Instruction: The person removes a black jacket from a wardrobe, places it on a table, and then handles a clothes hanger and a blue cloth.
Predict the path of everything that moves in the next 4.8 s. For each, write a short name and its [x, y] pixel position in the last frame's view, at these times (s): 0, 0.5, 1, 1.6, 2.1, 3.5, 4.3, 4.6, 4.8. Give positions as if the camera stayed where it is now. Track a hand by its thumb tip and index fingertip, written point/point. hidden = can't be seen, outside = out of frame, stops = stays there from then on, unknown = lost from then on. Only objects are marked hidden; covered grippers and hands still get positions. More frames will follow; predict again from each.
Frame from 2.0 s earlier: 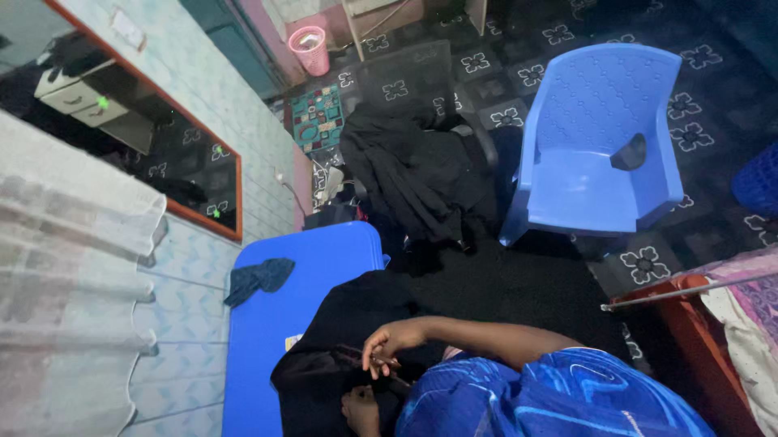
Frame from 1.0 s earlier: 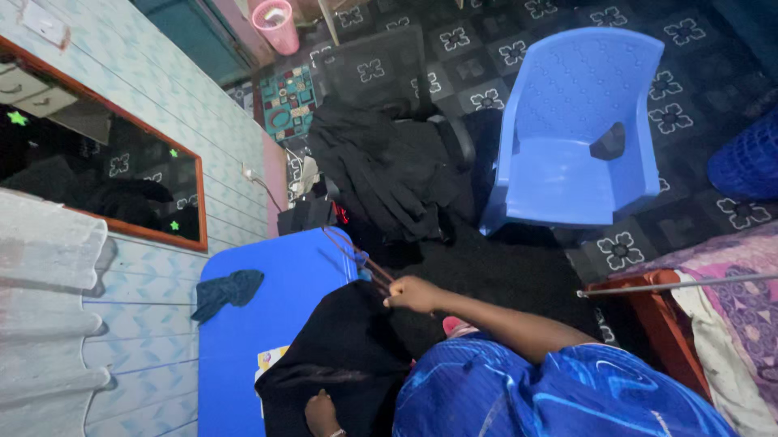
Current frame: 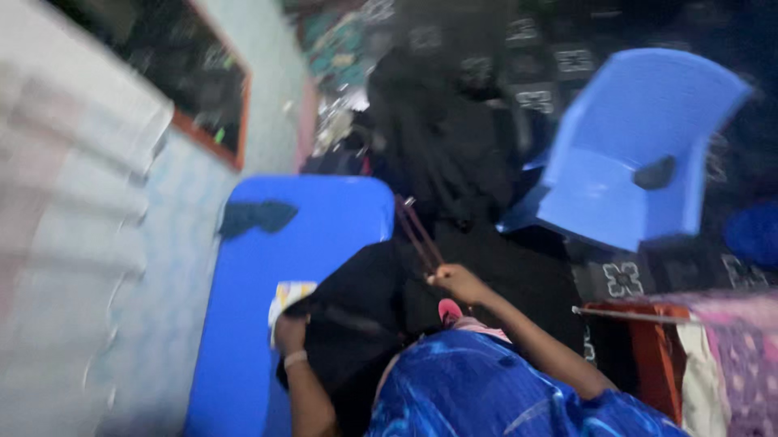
black jacket: [350, 322] [328, 337] [257, 362] [269, 353] [256, 351] [256, 351] [256, 351] [256, 351] [255, 363]
brown clothes hanger: [419, 240] [424, 231] [402, 239] [380, 241] [404, 235] [414, 213] [320, 294] [333, 298] [337, 297]
left hand: [307, 304]/[292, 299] [246, 341]/[218, 336] [91, 389]/[49, 417] [334, 324]/[319, 319] [373, 284]/[375, 269] [422, 294]/[421, 284] [322, 310]/[333, 316] [331, 308]/[343, 315] [336, 309]/[346, 315]
right hand: [429, 280]/[443, 286] [438, 263]/[454, 270] [427, 272]/[440, 278] [412, 285]/[404, 279] [419, 283]/[407, 263] [444, 251]/[439, 258] [322, 259]/[321, 254] [290, 252]/[287, 246] [299, 268]/[295, 261]

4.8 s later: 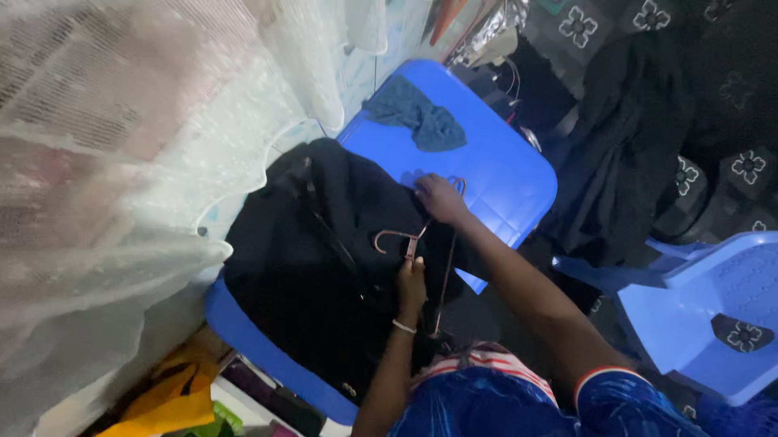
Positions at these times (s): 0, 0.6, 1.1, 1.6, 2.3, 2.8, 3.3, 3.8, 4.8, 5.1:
black jacket: [328, 261] [338, 260] [338, 260] [338, 260] [335, 273] [394, 288] [490, 381] outside [599, 355] [588, 366]
brown clothes hanger: [432, 249] [423, 246] [438, 165] [445, 165] [452, 167] stops
left hand: [420, 257]/[421, 266] [420, 247]/[435, 251] [445, 212]/[447, 197] [367, 258]/[371, 252] [357, 250]/[362, 243] [392, 302]/[389, 291] [471, 391]/[477, 380] outside [629, 373]/[650, 351] [636, 403]/[656, 372]
right hand: [419, 195]/[418, 185] [451, 248]/[450, 231] [493, 216]/[487, 222] [477, 211]/[485, 199] [354, 219]/[335, 184] [463, 366]/[440, 322] outside/[578, 422] outside [576, 434]/[569, 419] [582, 413]/[572, 393]

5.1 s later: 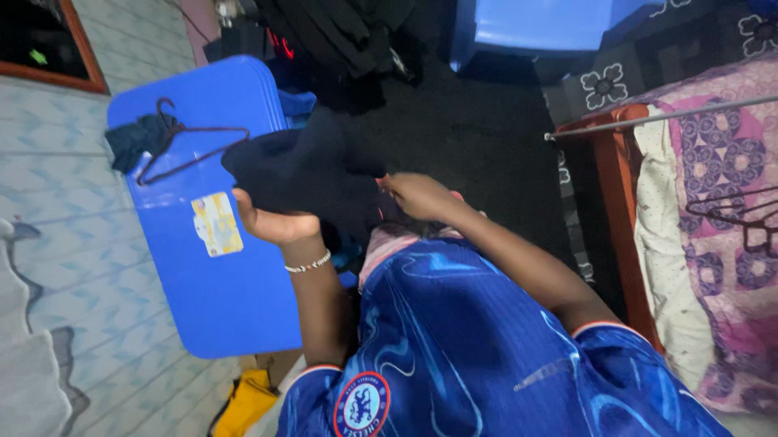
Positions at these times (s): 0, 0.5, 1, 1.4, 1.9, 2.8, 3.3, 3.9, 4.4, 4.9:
black jacket: [310, 176] [308, 208] [342, 205] [361, 218] [426, 248] [395, 247] [409, 254] [401, 219] [314, 245] [267, 237]
small thin pinkish stick: hidden hidden hidden hidden hidden hidden hidden hidden [420, 174] [281, 165]
left hand: [233, 195]/[249, 154] [209, 269]/[217, 207] [287, 266]/[298, 203] [299, 283]/[309, 215] [360, 292]/[393, 225] [352, 279]/[369, 226] [355, 285]/[380, 234] [369, 258]/[365, 222] [305, 259]/[305, 234] [248, 264]/[246, 247]
right hand: [396, 198]/[384, 190] [406, 188]/[400, 177] [412, 214]/[397, 205] [396, 211]/[381, 190] [390, 236]/[415, 195] [347, 266]/[411, 222] [346, 269]/[403, 226] [420, 230]/[414, 211] [425, 171]/[415, 173] [283, 163]/[288, 168]

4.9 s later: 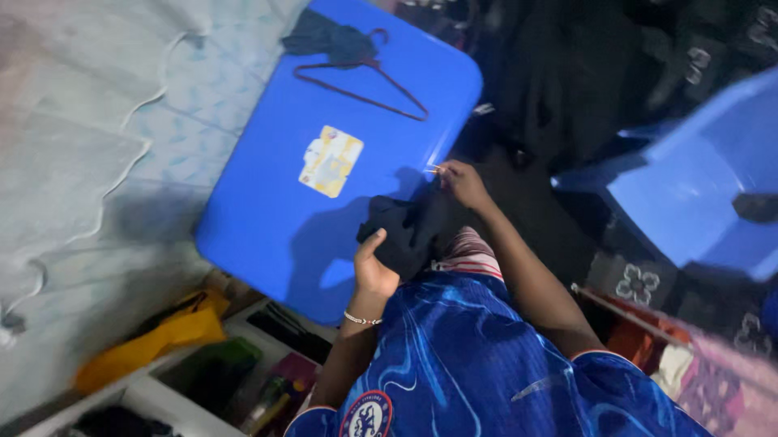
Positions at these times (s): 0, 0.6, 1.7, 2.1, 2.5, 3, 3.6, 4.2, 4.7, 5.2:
black jacket: [411, 228] [407, 181] [408, 165] [410, 165] [411, 168] [435, 214] [483, 251] [578, 267] [578, 286] [500, 297]
small thin pinkish stick: [435, 169] outside hidden hidden hidden hidden hidden hidden hidden hidden
left hand: [378, 236]/[385, 221] [377, 187]/[380, 179] [377, 177]/[377, 172] [380, 175]/[379, 171] [383, 176]/[381, 170] [437, 212]/[444, 214] [476, 245]/[477, 222] [566, 251]/[562, 241] [561, 283]/[573, 271] [516, 271]/[518, 257]
right hand: [440, 170]/[436, 175] outside outside outside [370, 44]/[371, 39] [449, 196]/[452, 204] [505, 253]/[501, 241] [570, 287]/[602, 268] [639, 281]/[648, 266] [532, 244]/[530, 253]

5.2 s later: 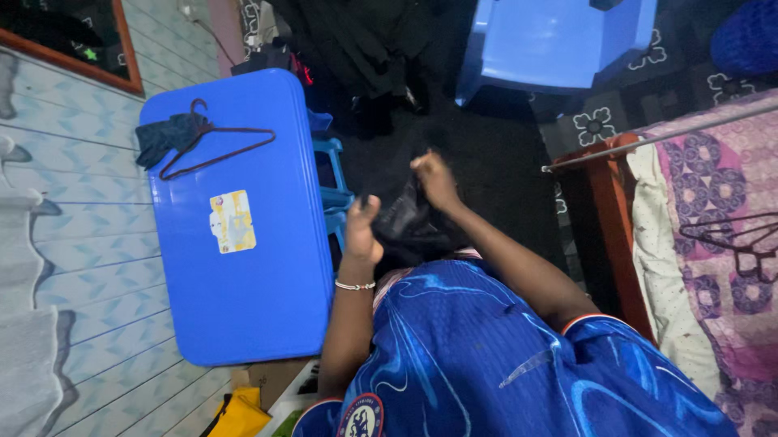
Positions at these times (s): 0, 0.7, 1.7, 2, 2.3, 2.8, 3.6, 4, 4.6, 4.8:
black jacket: [407, 225] [396, 230] [422, 236] [421, 232] [427, 232] [418, 227] [390, 221] [393, 219] [404, 215] [393, 217]
small white folded paper: hidden hidden hidden hidden hidden hidden [428, 156] [425, 154] [416, 158] [398, 153]
left hand: [370, 196]/[374, 184] [410, 251]/[419, 247] [422, 266]/[428, 262] [417, 258]/[423, 248] [417, 265]/[425, 252] [411, 254]/[419, 242] [371, 206]/[370, 191] [375, 203]/[372, 187] [385, 210]/[382, 194] [376, 220]/[373, 205]
right hand: [416, 165]/[421, 173] [386, 223]/[378, 218] [432, 229]/[426, 227] [428, 230]/[422, 229] [434, 222]/[429, 221] [431, 224]/[426, 223] [442, 153]/[420, 139] [432, 162]/[422, 136] [420, 158]/[407, 152] [399, 162]/[389, 152]

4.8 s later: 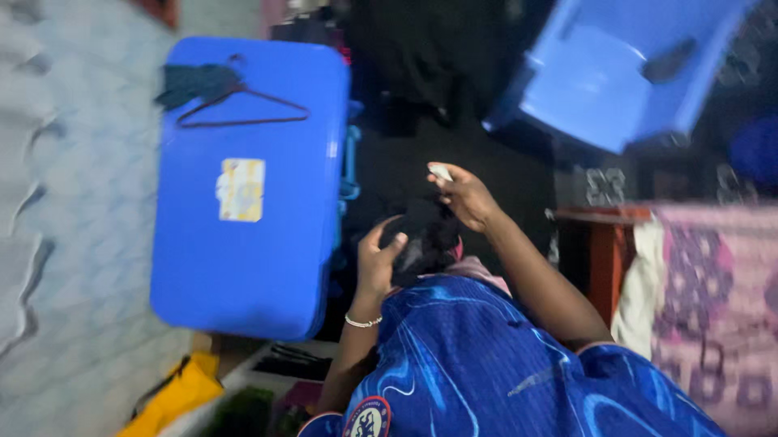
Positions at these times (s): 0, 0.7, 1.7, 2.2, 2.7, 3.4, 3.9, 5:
black jacket: [423, 237] [301, 226] [286, 165] [285, 167] [300, 202] [384, 214] [455, 231] [411, 222]
small white folded paper: [440, 172] [246, 128] hidden hidden hidden hidden hidden hidden
left hand: [406, 236]/[404, 219] [299, 225]/[303, 211] [271, 175]/[269, 169] [269, 176]/[268, 171] [295, 189]/[299, 178] [368, 207]/[373, 197] [440, 214]/[435, 206] [393, 192]/[397, 180]
right hand: [439, 181]/[431, 168] [249, 127]/[250, 134] outside [109, 3]/[116, 10] [292, 183]/[283, 189] [401, 213]/[397, 192] [455, 218]/[448, 203] [456, 210]/[454, 202]

